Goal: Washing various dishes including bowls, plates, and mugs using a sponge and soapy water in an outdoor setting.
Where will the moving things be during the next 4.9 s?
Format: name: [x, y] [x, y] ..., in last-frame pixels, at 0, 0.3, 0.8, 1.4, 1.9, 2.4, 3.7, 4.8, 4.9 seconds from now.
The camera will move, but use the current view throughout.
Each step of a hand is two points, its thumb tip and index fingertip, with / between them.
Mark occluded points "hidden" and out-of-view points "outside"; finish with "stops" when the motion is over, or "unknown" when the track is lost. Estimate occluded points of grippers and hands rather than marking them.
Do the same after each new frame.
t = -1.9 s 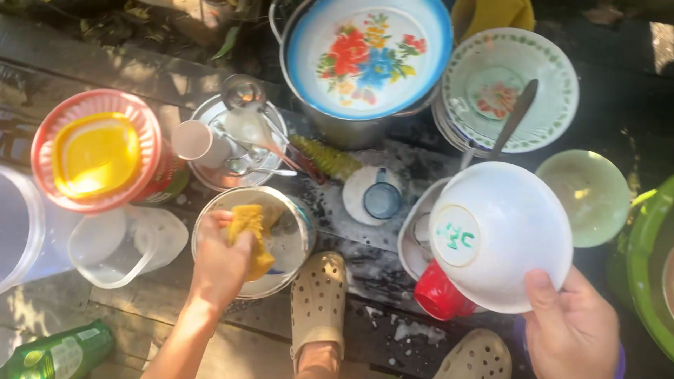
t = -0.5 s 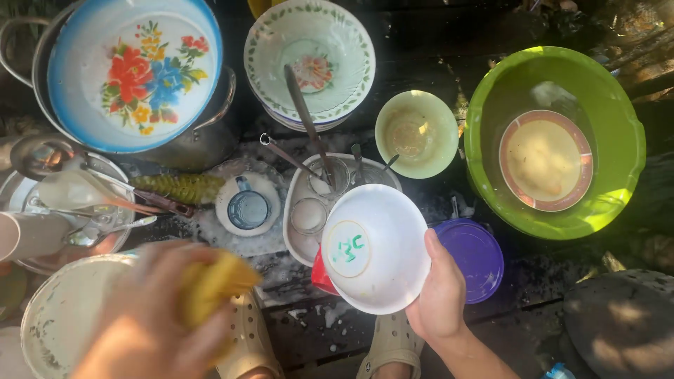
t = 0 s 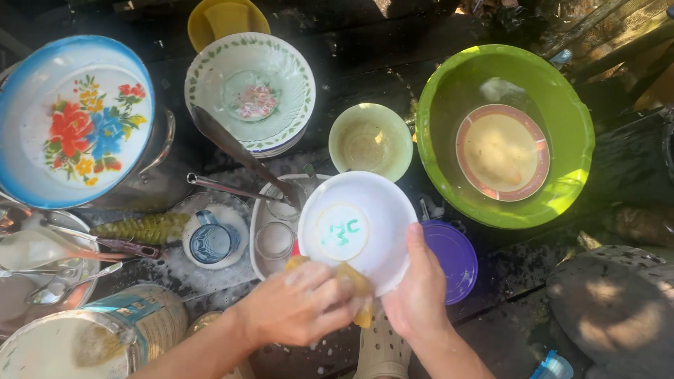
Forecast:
small white bowl with checkered floral pattern: [357, 233] [344, 247] [359, 254] [381, 239] [374, 235] [385, 257] [362, 246] [361, 252] [381, 248]
yellow sponge: [350, 286] [409, 240] [348, 203] [329, 259] [321, 197] [337, 218] [382, 282] [398, 243] [411, 251]
left hand: [346, 320]/[360, 299] [407, 260]/[395, 243] [363, 228]/[357, 206] [323, 220]/[320, 224] [345, 222]/[322, 194] [358, 227]/[332, 226] [375, 293]/[377, 281] [406, 269]/[401, 240] [402, 282]/[410, 252]
right hand: [414, 228]/[383, 217] [407, 239]/[382, 230] [409, 233]/[383, 231] [429, 254]/[400, 247] [345, 288]/[361, 288] [416, 254]/[428, 235] [428, 238]/[386, 226] [417, 259]/[391, 245] [438, 257]/[407, 241]

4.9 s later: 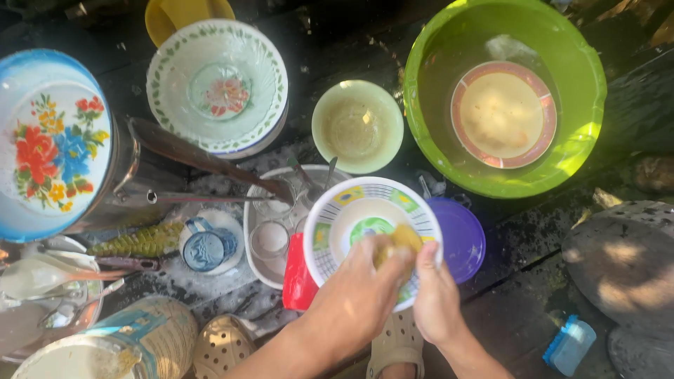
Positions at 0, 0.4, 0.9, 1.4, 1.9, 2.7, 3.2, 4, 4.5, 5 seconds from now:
small white bowl with checkered floral pattern: [372, 242] [338, 245] [354, 241] [377, 243] [365, 247] [343, 258] [346, 249] [362, 255] [378, 240] [349, 249]
yellow sponge: [399, 246] [403, 220] [396, 219] [378, 239] [378, 279] [336, 255] [363, 227] [378, 260] [384, 278] [378, 235]
left hand: [393, 280]/[398, 248] [378, 250]/[382, 218] [385, 244]/[381, 218] [366, 262]/[360, 240] [378, 287]/[396, 240] [383, 224]/[379, 274] [353, 241]/[352, 205] [372, 281]/[363, 253] [371, 280]/[361, 263] [361, 247]/[363, 215]
right hand: [433, 246]/[400, 231] [398, 248]/[379, 228] [414, 242]/[387, 221] [428, 242]/[395, 228] [420, 245]/[387, 230] [397, 247]/[360, 237] [397, 251]/[367, 233] [413, 238]/[387, 231] [414, 258]/[407, 228] [382, 269]/[375, 228]

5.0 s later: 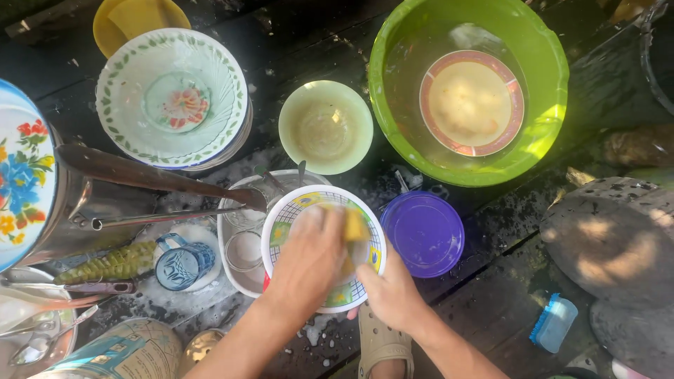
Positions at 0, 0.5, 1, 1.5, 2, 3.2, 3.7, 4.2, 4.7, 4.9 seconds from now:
small white bowl with checkered floral pattern: [323, 248] [327, 255] [322, 264] [328, 257] [370, 163] [332, 126] stops
yellow sponge: [353, 232] [365, 231] [362, 235] [375, 233] [325, 221] [385, 255] [376, 255] [367, 261] [287, 261] [210, 286]
white plate with pink rim: [472, 102] [472, 102] [472, 102] [472, 102] [472, 102] [481, 94] [526, 75] [531, 64] [478, 100] [363, 207]
left hand: [337, 246]/[336, 214] [349, 246]/[341, 222] [347, 246]/[335, 233] [357, 248]/[343, 228] [321, 227]/[305, 206] [372, 264]/[362, 235] [364, 261]/[355, 237] [356, 263]/[350, 243] [279, 227]/[304, 219] [198, 233]/[264, 220]
right hand: [360, 266]/[351, 225] [367, 259]/[354, 238] [382, 243]/[358, 232] [392, 244]/[365, 243] [391, 177]/[384, 164] [468, 123]/[468, 116] [564, 73]/[561, 67] [594, 63]/[573, 52] [567, 149]/[563, 111] [448, 224]/[438, 220]

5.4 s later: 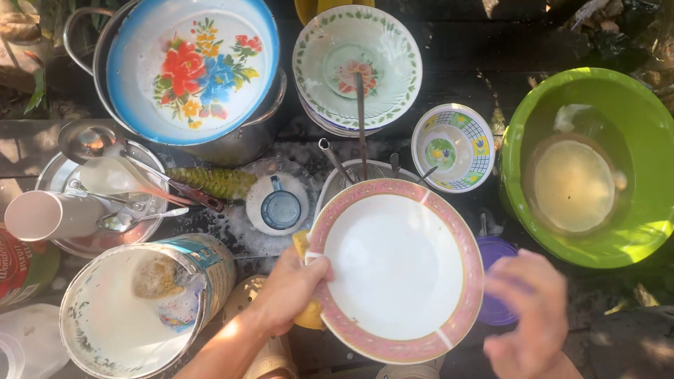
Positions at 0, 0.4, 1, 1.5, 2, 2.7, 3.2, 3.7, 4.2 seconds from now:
yellow sponge: [305, 279] [195, 286] [198, 287] [174, 294] stops
white plate with pink rim: [395, 271] [364, 270] [331, 249] [339, 249] [325, 265] [353, 268] [425, 247] [439, 252] [458, 257]
brownish-yellow scouring pad: [156, 277] [156, 277] [156, 277] [149, 264] [123, 273] [393, 313] [413, 294] [429, 267] [430, 280]
left hand: [329, 268]/[338, 255] [202, 270]/[219, 250] [194, 293]/[210, 265] [163, 285]/[161, 258] [119, 296]/[125, 292] [372, 326]/[390, 297] [417, 310]/[421, 291] [441, 300]/[463, 275] [428, 294]/[457, 271]
right hand: [472, 321]/[489, 271] [421, 283]/[411, 254] [393, 273]/[390, 242] [395, 266]/[394, 233] [383, 283]/[383, 251] [440, 275]/[404, 254] [493, 272]/[457, 246] [502, 276]/[471, 251] [518, 285]/[486, 260]

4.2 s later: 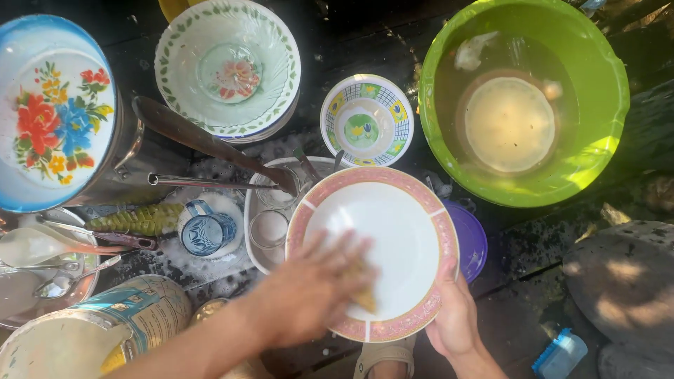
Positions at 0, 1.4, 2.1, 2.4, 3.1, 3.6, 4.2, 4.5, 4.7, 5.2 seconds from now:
white plate with pink rim: [373, 254] [365, 204] [388, 204] [398, 196] [403, 191] [369, 235] [374, 233] [388, 226] [393, 235] [394, 228]
brownish-yellow scouring pad: [358, 282] [440, 139] [440, 283] [455, 266] [412, 242] [457, 163] [374, 151] [447, 278] [380, 202] [416, 160]
left hand: [353, 302]/[382, 266] [443, 170]/[426, 119] [411, 288]/[434, 261] [430, 293]/[460, 254] [433, 312]/[461, 248] [478, 216]/[474, 171] [414, 196]/[386, 136] [427, 312]/[466, 273] [395, 254]/[420, 208] [421, 187]/[430, 148]
right hand: [450, 259]/[420, 237] [453, 213]/[417, 212] [482, 206]/[445, 193] [492, 208]/[462, 193] [503, 224]/[455, 195] [479, 238]/[439, 209] [470, 242]/[433, 221] [490, 244]/[450, 220] [487, 236]/[446, 218] [487, 237]/[450, 216]

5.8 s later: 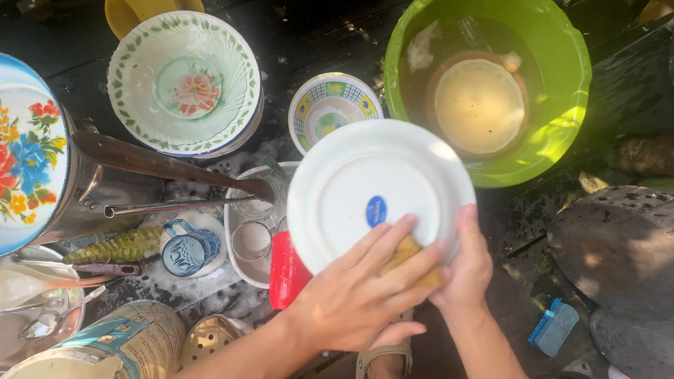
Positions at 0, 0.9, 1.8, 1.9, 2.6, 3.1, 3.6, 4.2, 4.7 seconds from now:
white plate with pink rim: [381, 205] [420, 196] [389, 159] [386, 157] [355, 122] [340, 120] [331, 116] [330, 69] [327, 56]
brownish-yellow scouring pad: [414, 263] [343, 199] [290, 107] [282, 117] [334, 222] [346, 241] [342, 237] [340, 225] [352, 215]
left hand: [420, 326]/[442, 263] [366, 215]/[342, 166] [334, 133]/[323, 119] [328, 139]/[324, 135] [347, 207]/[345, 226] [365, 236]/[358, 245] [362, 233]/[356, 242] [358, 215]/[357, 228] [353, 190]/[364, 207]
right hand: [475, 214]/[441, 201] [509, 210]/[474, 179] [446, 188]/[435, 163] [439, 186]/[428, 169] [393, 153]/[380, 151] [380, 140]/[375, 145] [362, 152]/[355, 143] [357, 112]/[351, 105] [427, 140]/[420, 138]

